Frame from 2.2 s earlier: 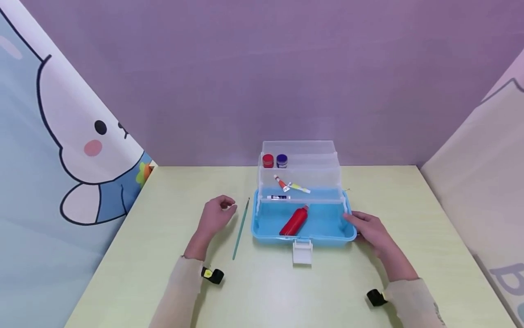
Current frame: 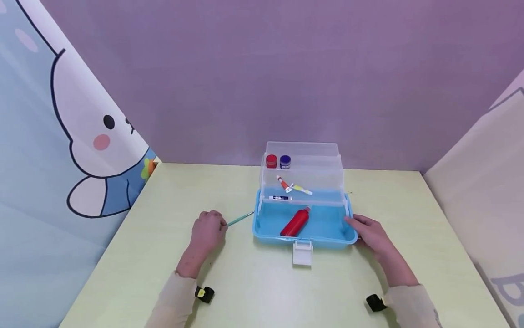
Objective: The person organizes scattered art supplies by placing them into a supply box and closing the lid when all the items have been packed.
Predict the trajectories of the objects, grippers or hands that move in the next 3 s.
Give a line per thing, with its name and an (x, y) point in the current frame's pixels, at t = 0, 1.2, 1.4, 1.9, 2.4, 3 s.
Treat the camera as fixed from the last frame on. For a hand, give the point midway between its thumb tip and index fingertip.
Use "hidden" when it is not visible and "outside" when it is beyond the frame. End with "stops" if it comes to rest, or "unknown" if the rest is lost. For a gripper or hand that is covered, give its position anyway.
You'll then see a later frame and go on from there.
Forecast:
thin teal paintbrush: (235, 221) (221, 191) (224, 186) (236, 170) (258, 156) (286, 146)
left hand: (223, 228) (206, 197) (208, 192) (218, 175) (240, 161) (269, 149)

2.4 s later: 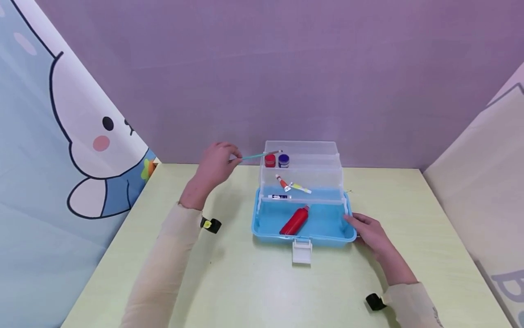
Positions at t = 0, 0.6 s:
thin teal paintbrush: (256, 156) (284, 146)
left hand: (239, 161) (268, 148)

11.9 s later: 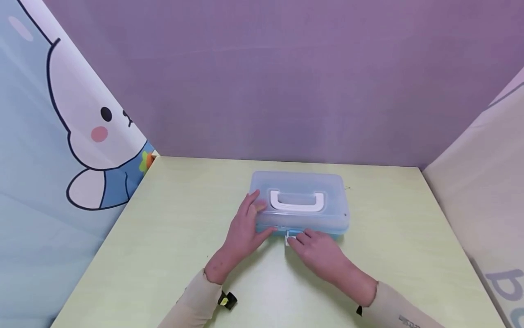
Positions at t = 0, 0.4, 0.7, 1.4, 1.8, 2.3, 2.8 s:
right hand: (293, 243) (291, 241) (294, 234) (295, 234) (301, 227) (303, 225) (298, 223)

